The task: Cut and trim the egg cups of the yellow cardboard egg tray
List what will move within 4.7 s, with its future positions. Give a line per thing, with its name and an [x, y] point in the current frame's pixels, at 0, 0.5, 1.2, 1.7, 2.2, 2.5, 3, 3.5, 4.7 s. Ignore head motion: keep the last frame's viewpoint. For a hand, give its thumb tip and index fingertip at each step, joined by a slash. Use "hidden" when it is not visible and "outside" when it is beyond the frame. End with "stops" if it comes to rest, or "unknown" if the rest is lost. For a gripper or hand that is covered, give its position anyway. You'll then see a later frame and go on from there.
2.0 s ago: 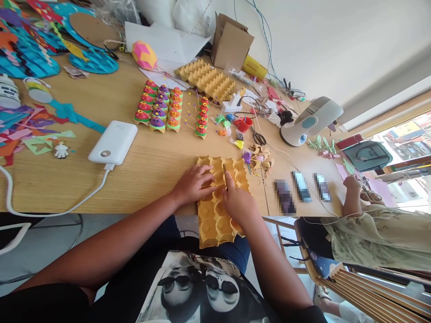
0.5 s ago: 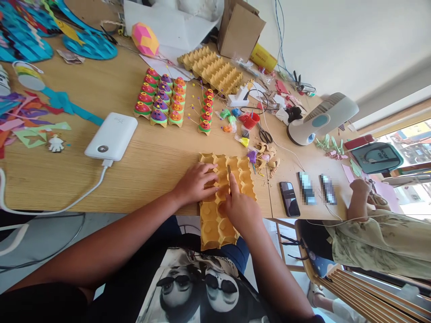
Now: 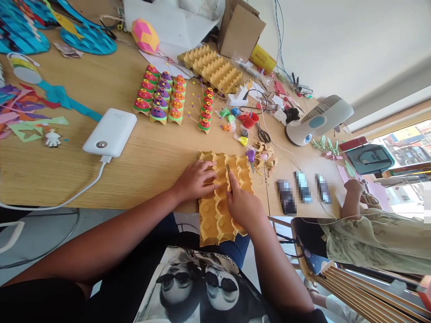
right hand: [229, 192]/[232, 173] [228, 187]/[231, 170] [228, 192]/[232, 173] [227, 195]/[232, 176] [231, 203]/[234, 183] [234, 196]/[238, 175] [231, 197]/[234, 177] [228, 195]/[232, 175] [226, 187]/[231, 169]

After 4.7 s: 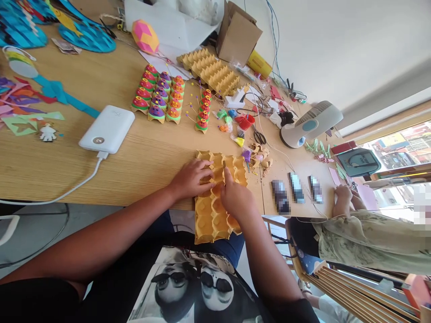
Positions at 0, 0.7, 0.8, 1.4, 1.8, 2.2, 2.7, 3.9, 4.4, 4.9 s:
right hand: [223, 186]/[228, 168] [223, 191]/[229, 172] [224, 194]/[229, 175] [224, 193]/[229, 174] [224, 191]/[229, 173] [223, 186]/[228, 168] [222, 195]/[226, 173] [224, 194]/[228, 174] [224, 190]/[228, 172] [226, 188]/[228, 171]

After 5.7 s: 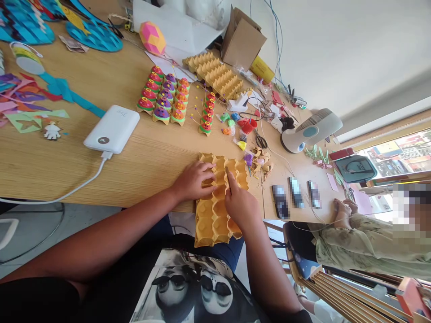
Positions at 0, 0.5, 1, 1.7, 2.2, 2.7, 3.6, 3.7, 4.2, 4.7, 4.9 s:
right hand: [229, 189]/[230, 172] [227, 191]/[230, 171] [227, 193]/[230, 172] [228, 199]/[231, 178] [233, 192]/[235, 172] [227, 196]/[231, 175] [228, 192]/[230, 172] stops

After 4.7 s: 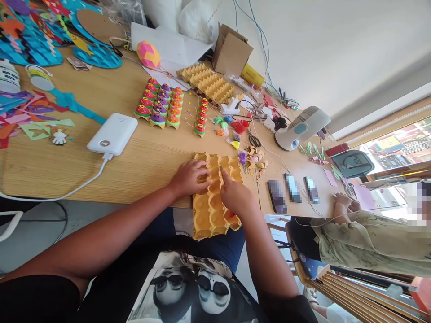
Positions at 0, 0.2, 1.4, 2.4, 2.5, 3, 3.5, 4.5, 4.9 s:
right hand: [224, 185]/[223, 169] [222, 187]/[223, 170] [224, 185]/[223, 169] [221, 189]/[225, 171] [221, 189]/[225, 170] [216, 193]/[224, 174] [220, 195]/[225, 177] [222, 190]/[225, 171] [222, 190]/[224, 170]

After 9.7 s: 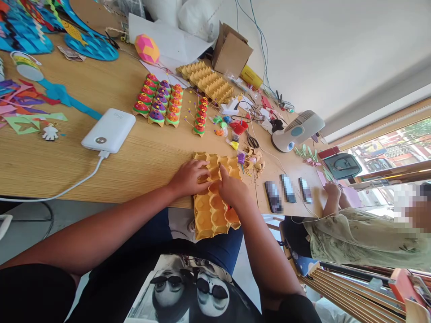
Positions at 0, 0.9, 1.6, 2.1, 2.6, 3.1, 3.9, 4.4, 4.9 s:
red-handled utility knife: [220, 168] [221, 174] [230, 177] [233, 177] [223, 163] [220, 160] stops
left hand: [211, 183]/[209, 178] [212, 184]/[210, 177] [210, 179]/[211, 170] [215, 165]/[216, 154] [212, 159]/[211, 157] stops
right hand: [220, 182]/[222, 166] [222, 192]/[225, 174] [234, 194]/[232, 175] [232, 193]/[235, 174] [222, 174]/[225, 159] [218, 172]/[222, 158] stops

